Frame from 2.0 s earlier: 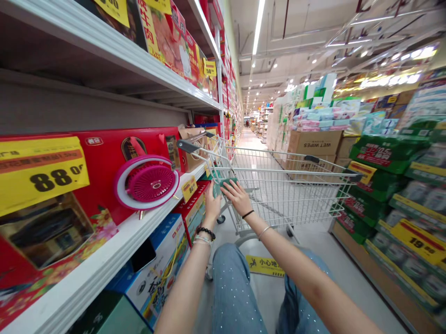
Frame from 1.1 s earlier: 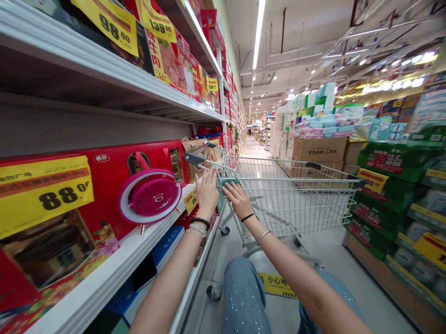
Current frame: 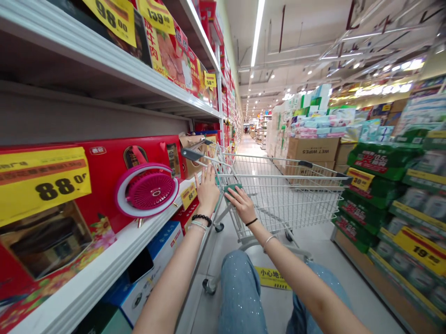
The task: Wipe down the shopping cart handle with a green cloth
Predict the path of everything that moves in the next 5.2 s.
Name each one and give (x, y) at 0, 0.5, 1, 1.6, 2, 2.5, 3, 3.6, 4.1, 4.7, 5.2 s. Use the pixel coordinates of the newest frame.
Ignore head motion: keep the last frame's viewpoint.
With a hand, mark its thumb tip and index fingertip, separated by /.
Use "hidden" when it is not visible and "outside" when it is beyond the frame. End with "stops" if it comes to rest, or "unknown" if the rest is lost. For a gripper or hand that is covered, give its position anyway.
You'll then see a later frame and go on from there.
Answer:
green cloth: (232, 188) (240, 206) (225, 163) (223, 165) (229, 160) (218, 153) (249, 155) (278, 172) (296, 149) (339, 136) (313, 140)
metal shopping cart: (275, 193) (273, 193) (274, 195) (273, 193) (274, 194) (270, 189) (274, 182) (279, 184) (277, 181) (280, 179) (285, 182)
left hand: (212, 184)/(214, 167) (212, 184)/(214, 167) (211, 185)/(213, 166) (197, 166)/(196, 151) (200, 168)/(204, 149) (203, 168)/(207, 149) (218, 155)/(224, 144) (246, 152)/(254, 145) (266, 154)/(269, 139) (259, 149)/(257, 139) (279, 154)/(279, 140)
right hand: (236, 201)/(225, 195) (243, 216)/(232, 211) (230, 175)/(219, 167) (227, 177)/(215, 173) (232, 173)/(219, 168) (220, 168)/(207, 161) (250, 169)/(239, 156) (279, 181)/(281, 162) (303, 164)/(296, 142) (330, 157)/(315, 141) (311, 153)/(302, 136)

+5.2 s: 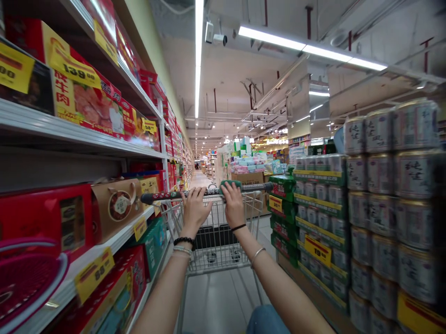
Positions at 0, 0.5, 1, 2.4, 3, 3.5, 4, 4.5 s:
green cloth: (231, 186) (242, 183) (249, 187) (214, 189) (174, 191) (172, 195) (163, 204) outside
metal shopping cart: (216, 228) (216, 226) (215, 230) (215, 231) (211, 233) (209, 236) (210, 237) (210, 233)
left hand: (209, 200)/(207, 188) (215, 202)/(215, 188) (185, 208)/(183, 192) (211, 200)/(220, 184) (165, 207)/(175, 188) (164, 208)/(174, 190) (154, 210)/(164, 195) (228, 322)/(232, 326)
right hand: (231, 197)/(223, 184) (244, 197)/(235, 182) (252, 199)/(245, 182) (239, 193)/(235, 186) (231, 194)/(230, 189) (194, 198)/(197, 205) (199, 203)/(205, 209) (224, 270)/(231, 277)

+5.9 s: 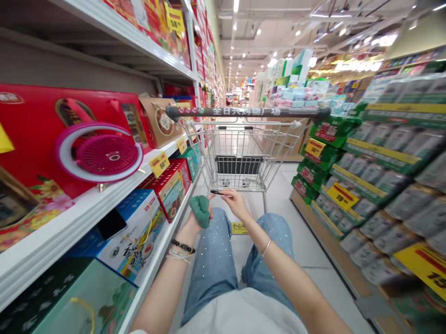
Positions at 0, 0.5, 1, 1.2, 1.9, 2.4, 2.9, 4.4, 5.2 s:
green cloth: (200, 210) (159, 243) (156, 232) (170, 207) (249, 166) (338, 114) (269, 111) (275, 109) (267, 109)
black hair tie: (216, 192) (140, 201) hidden hidden hidden hidden hidden hidden hidden
left hand: (204, 199)/(210, 198) (160, 232)/(162, 238) (143, 223)/(156, 220) (165, 204)/(167, 202) (241, 152)/(237, 155) (240, 113)/(240, 105) (237, 114)/(236, 108) (225, 110)/(224, 100) (217, 115)/(214, 105)
right hand: (220, 195)/(216, 194) (144, 204)/(136, 204) (153, 201)/(151, 201) (176, 199)/(175, 199) (249, 171)/(245, 158) (328, 116)/(336, 108) (278, 122)/(268, 102) (276, 122)/(269, 102) (260, 115)/(263, 97)

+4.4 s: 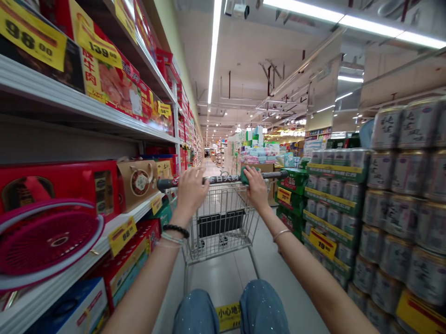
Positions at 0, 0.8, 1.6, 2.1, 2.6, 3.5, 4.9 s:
green cloth: (247, 175) (241, 176) (231, 177) (260, 176) (264, 173) (274, 173) (305, 176)
metal shopping cart: (220, 215) (222, 214) (222, 214) (217, 210) (210, 211) (210, 210) (206, 218)
left hand: (206, 180)/(205, 172) (199, 185)/(196, 176) (220, 180)/(219, 176) (241, 185)/(245, 173) (249, 192)/(251, 173) (238, 193)/(237, 193) (255, 203)/(256, 197)
right hand: (250, 185)/(242, 170) (236, 181)/(236, 167) (240, 190)/(229, 171) (263, 185)/(257, 169) (267, 181)/(263, 166) (276, 186)/(268, 171) (306, 190)/(304, 170)

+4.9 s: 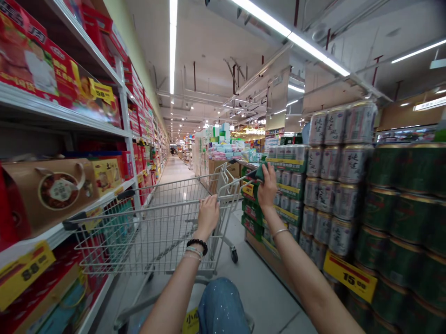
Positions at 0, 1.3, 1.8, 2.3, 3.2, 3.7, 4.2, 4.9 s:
green cloth: (261, 173) (264, 175) (231, 206) (225, 189) (238, 178) (247, 185) (235, 217) (244, 202)
metal shopping cart: (164, 227) (159, 229) (158, 230) (156, 233) (154, 236) (151, 237) stops
left hand: (217, 204)/(218, 197) (219, 213)/(220, 195) (219, 214)/(219, 196) (213, 213)/(218, 197) (201, 217)/(202, 202) (203, 217)/(203, 201) stops
right hand: (262, 186)/(260, 167) (263, 186)/(263, 168) (236, 215)/(226, 200) (233, 194)/(224, 181) (240, 188)/(230, 177) (249, 196)/(239, 182) (242, 222)/(228, 213) (252, 212)/(241, 197)

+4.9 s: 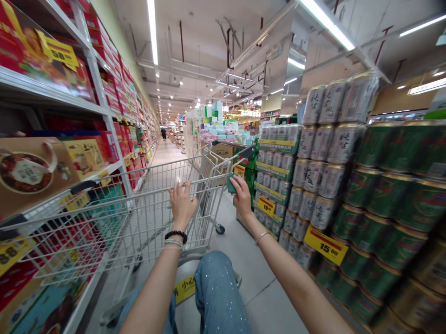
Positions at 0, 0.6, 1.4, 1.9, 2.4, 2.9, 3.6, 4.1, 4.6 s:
green cloth: (231, 184) (249, 163) (224, 188) (214, 183) (232, 163) (207, 212) (217, 196) (215, 192) (220, 185)
left hand: (192, 198)/(191, 183) (191, 199)/(190, 183) (192, 199)/(190, 183) (191, 200)/(190, 184) (191, 200)/(191, 184) (192, 201)/(192, 184) (191, 206)/(193, 186) (191, 212)/(191, 195) (191, 209)/(192, 194)
right hand: (239, 193)/(228, 179) (248, 176)/(245, 160) (232, 197)/(221, 181) (222, 192)/(210, 177) (232, 175)/(231, 156) (219, 218)/(204, 206) (223, 202)/(211, 192) (222, 199)/(210, 187) (225, 195)/(213, 184)

